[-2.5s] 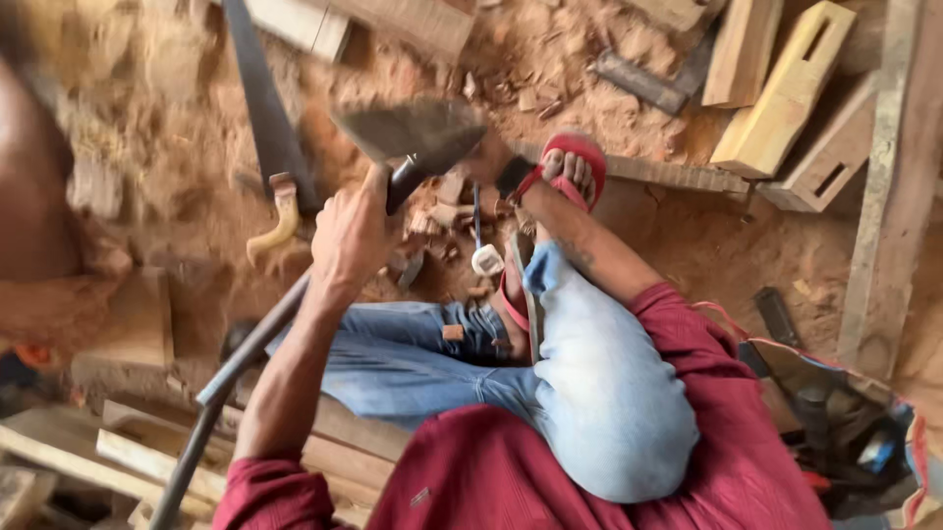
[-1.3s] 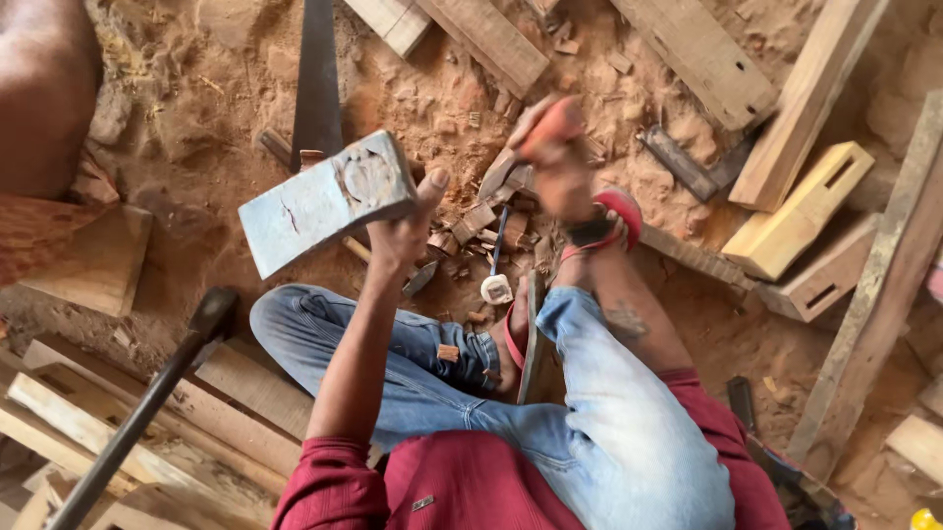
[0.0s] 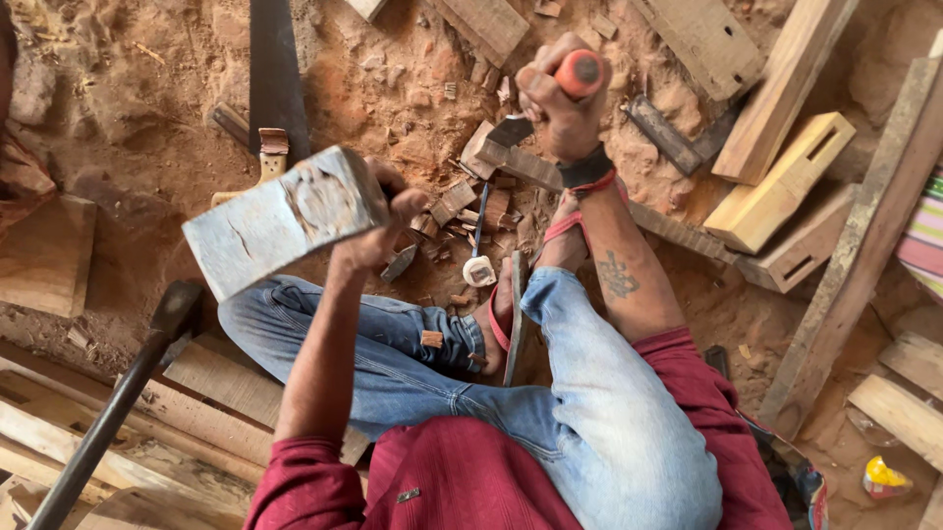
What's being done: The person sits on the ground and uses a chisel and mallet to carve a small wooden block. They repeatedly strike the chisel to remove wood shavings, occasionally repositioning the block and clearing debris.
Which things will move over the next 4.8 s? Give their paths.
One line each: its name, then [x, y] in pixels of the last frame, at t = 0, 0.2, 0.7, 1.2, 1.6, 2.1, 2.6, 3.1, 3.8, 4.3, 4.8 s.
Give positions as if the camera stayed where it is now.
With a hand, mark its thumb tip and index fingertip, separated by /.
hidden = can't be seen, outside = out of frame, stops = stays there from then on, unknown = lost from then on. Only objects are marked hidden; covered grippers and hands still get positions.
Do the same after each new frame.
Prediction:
metal-headed adze used as a mallet: [298, 218] [277, 193] [410, 59] outside [415, 68] [299, 170] [306, 190] [303, 217] [299, 231] [291, 231] [62, 176]
orange-handled chisel: [560, 88] [541, 90] [510, 105] [513, 91] [511, 94] [529, 119] [521, 110] [569, 98] [559, 91] [554, 89] [531, 91]
left hand: [412, 199]/[396, 207] [411, 183]/[396, 154] [413, 102]/[394, 103] outside [432, 173]/[411, 126] [417, 139]/[397, 157] [423, 148]/[397, 168] [424, 154]/[393, 161] [420, 165]/[389, 166] [406, 160]/[390, 162] [217, 101]/[205, 66]
right hand: [530, 75]/[540, 80] [499, 87]/[507, 92] [473, 103]/[485, 99] [468, 92]/[485, 97] [475, 101]/[490, 93] [485, 115]/[505, 119] [476, 112]/[491, 119] [535, 79]/[554, 91] [523, 73]/[533, 88] [514, 78]/[522, 87] [488, 90]/[501, 98]

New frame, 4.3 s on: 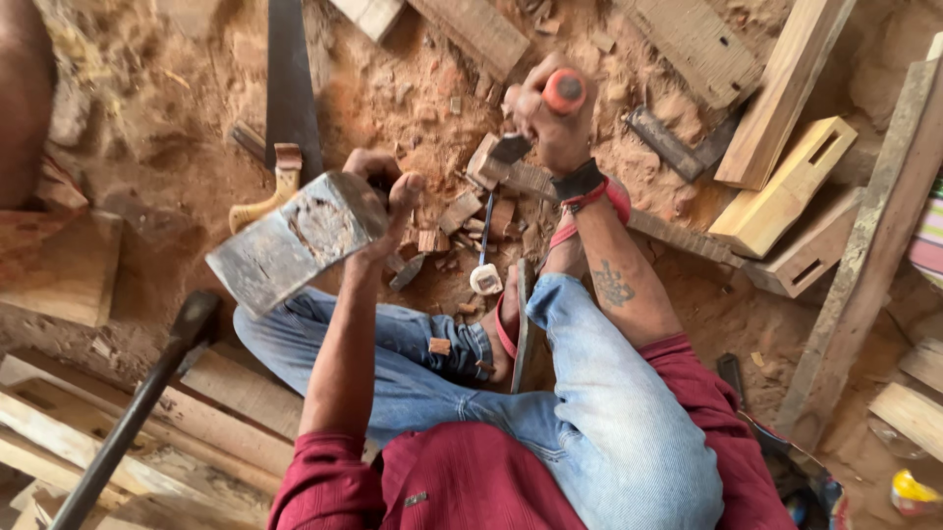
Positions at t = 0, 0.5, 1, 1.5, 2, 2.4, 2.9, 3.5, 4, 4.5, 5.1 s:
metal-headed adze used as a mallet: [304, 240] [97, 176] [392, 37] [460, 67] outside [377, 65] [479, 112] [274, 210] [224, 234] [189, 216] [194, 217]
orange-handled chisel: [554, 100] [533, 103] [520, 124] [517, 135] [507, 133] [517, 136] [517, 146] [540, 87] [626, 120] [606, 128] [607, 124]
left hand: [412, 170]/[398, 173] [235, 109]/[225, 79] [457, 192]/[444, 132] [433, 174]/[439, 132] outside [449, 174]/[418, 141] [447, 171]/[437, 140] [381, 174]/[365, 172] [326, 184]/[306, 184] [295, 169]/[275, 175] [299, 171]/[278, 178]
right hand: [515, 91]/[523, 100] [490, 103]/[503, 111] [473, 126]/[486, 120] [473, 126]/[490, 131] [466, 136]/[485, 136] [473, 140]/[491, 139] [478, 149]/[481, 126] [525, 54]/[538, 57] [704, 88]/[658, 107] [659, 89]/[632, 116] [600, 201]/[606, 210]

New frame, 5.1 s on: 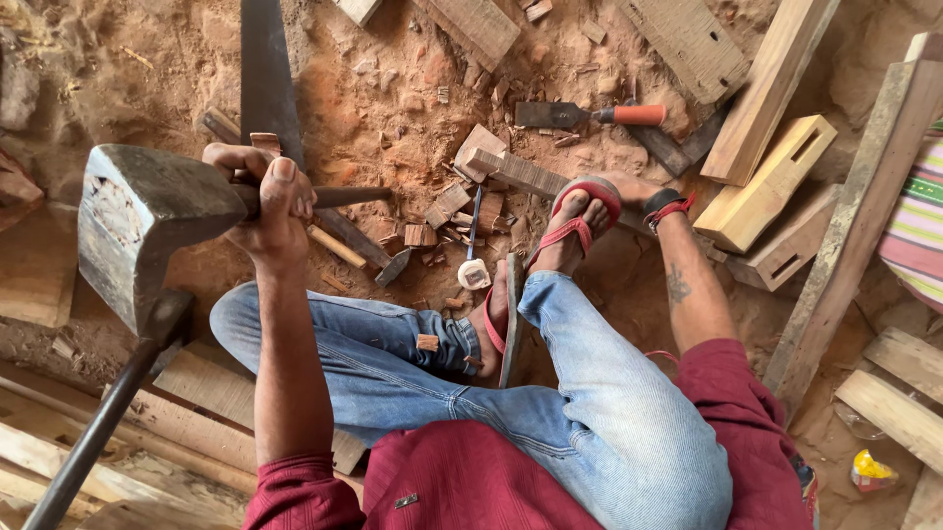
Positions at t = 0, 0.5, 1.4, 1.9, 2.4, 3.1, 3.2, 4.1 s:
metal-headed adze used as a mallet: [165, 213] [156, 205] [154, 238] [160, 242] [191, 233] [192, 250] [197, 251] [220, 277]
orange-handled chisel: [592, 115] [592, 115] [592, 115] [592, 115] [592, 115] [598, 98] [613, 85] [557, 99]
long wooden piece with a tenon end: [626, 215] [613, 189] [558, 183] [552, 185] [557, 182] [650, 229] stops
left hand: [280, 163]/[257, 170] [279, 153]/[255, 161] [266, 174]/[247, 182] [285, 178]/[259, 185] [307, 175]/[278, 179] [306, 182]/[279, 186] [313, 182]/[286, 185] [326, 198]/[302, 201]
right hand: [585, 194]/[591, 203] [585, 181]/[603, 175] [613, 224]/[611, 193] [614, 227]/[608, 197] [618, 221]/[601, 187] [619, 92]/[636, 83] [606, 81]/[639, 56] [568, 57]/[568, 66]

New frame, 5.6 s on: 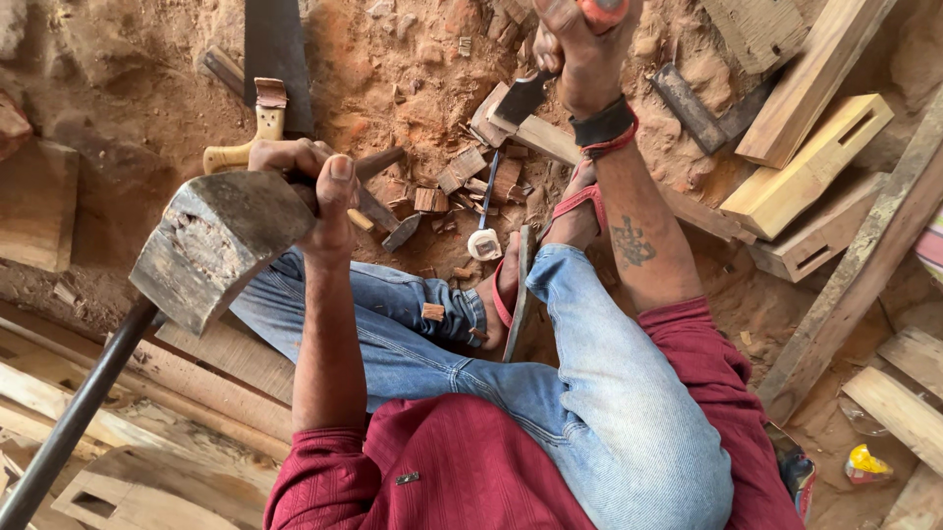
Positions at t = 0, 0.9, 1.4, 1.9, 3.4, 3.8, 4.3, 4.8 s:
metal-headed adze used as a mallet: [224, 240] [441, 30] [464, 67] [276, 121] [441, 85] [273, 159] [377, 161] [377, 145]
orange-handled chisel: [563, 53] [535, 72] [521, 84] [509, 94] hidden [563, 80] hidden hidden
left hand: [338, 160]/[310, 164] [465, 132]/[476, 58] [416, 128]/[416, 109] [439, 123]/[423, 110] [461, 163]/[449, 123] [425, 188]/[433, 155] [438, 195]/[429, 179] [443, 148]/[434, 118]
right hand: [554, 6]/[563, 10] [488, 63]/[490, 41] [489, 70]/[486, 64] [467, 93]/[482, 82] [485, 93]/[489, 81] [507, 93]/[508, 72] [477, 128]/[475, 90] [467, 137]/[476, 102]

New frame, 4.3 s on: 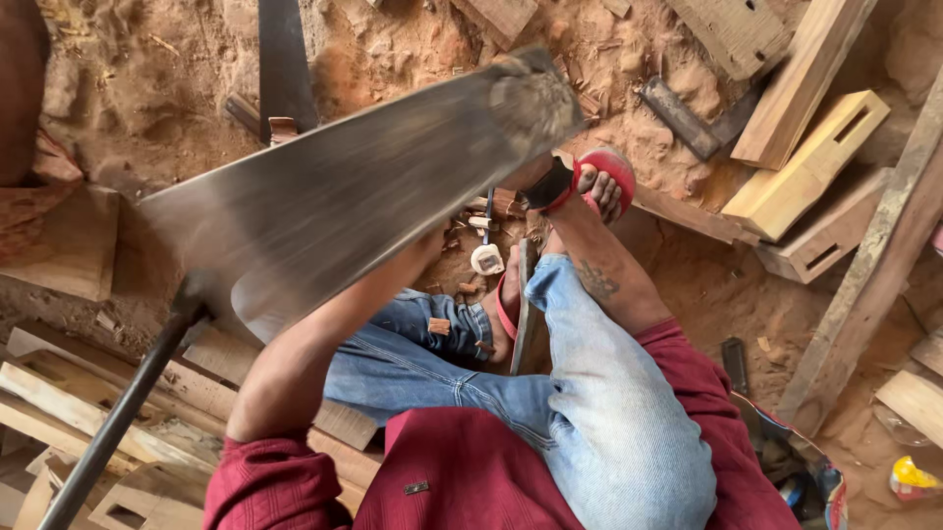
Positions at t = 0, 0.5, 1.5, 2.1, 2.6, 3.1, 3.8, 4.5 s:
metal-headed adze used as a mallet: [376, 184] [369, 169] [394, 186] [445, 124] [444, 115] [294, 156] [258, 220] [268, 232]
orange-handled chisel: hidden hidden hidden hidden hidden [548, 107] [580, 81] [570, 72]
left hand: [433, 213]/[424, 198] [429, 168]/[420, 142] [444, 194]/[428, 190] [438, 164]/[431, 156] [444, 167]/[425, 148] [423, 181]/[415, 152] [357, 153]/[327, 162] [369, 155]/[343, 164]
right hand: [474, 150]/[471, 115] [466, 159]/[472, 125] [513, 129]/[476, 111] [467, 124]/[460, 93] [469, 131]/[473, 111] [515, 135]/[521, 100] [556, 56]/[577, 63] [540, 43]/[555, 50]

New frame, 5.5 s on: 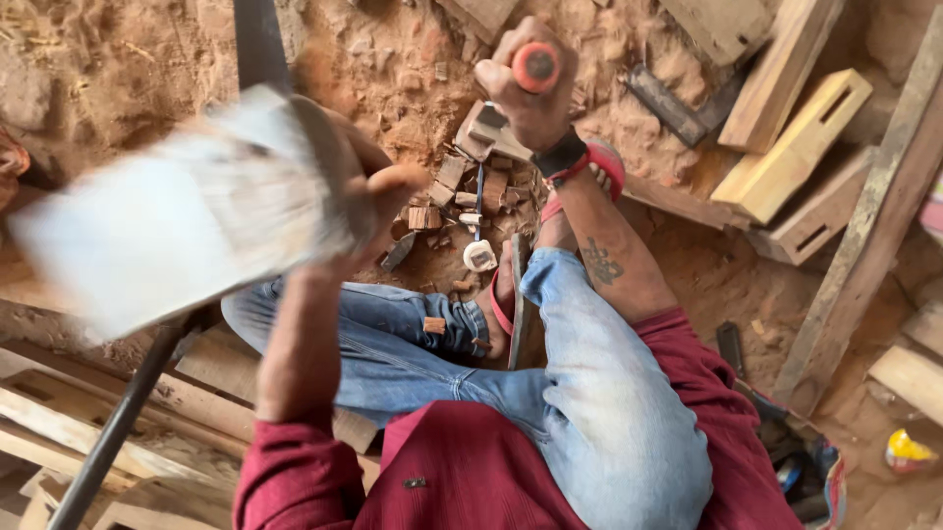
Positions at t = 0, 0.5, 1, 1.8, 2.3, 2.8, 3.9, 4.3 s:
metal-headed adze used as a mallet: [206, 213] [433, 39] [440, 52] [458, 86] [305, 138] [227, 173] [299, 240] [298, 247]
orange-handled chisel: [528, 77] [518, 92] [510, 104] [570, 78] [609, 61] [617, 71] stops
long wooden piece with a tenon end: [645, 193] [645, 193] [645, 193] [645, 193] [645, 193] [645, 193] [567, 165] [560, 165]
left hand: [416, 162]/[388, 166] [467, 117]/[446, 71] [438, 117]/[425, 68] [432, 133]/[434, 99] [429, 124]/[422, 135] [342, 120]/[312, 117] [403, 152]/[372, 162] [403, 156]/[370, 166]
right hand: [489, 66]/[506, 75] [488, 94]/[474, 58] [501, 58]/[470, 65] [481, 85]/[472, 55] outside/[694, 19] [668, 53]/[661, 59] [523, 137]/[538, 135] [509, 141]/[524, 116]

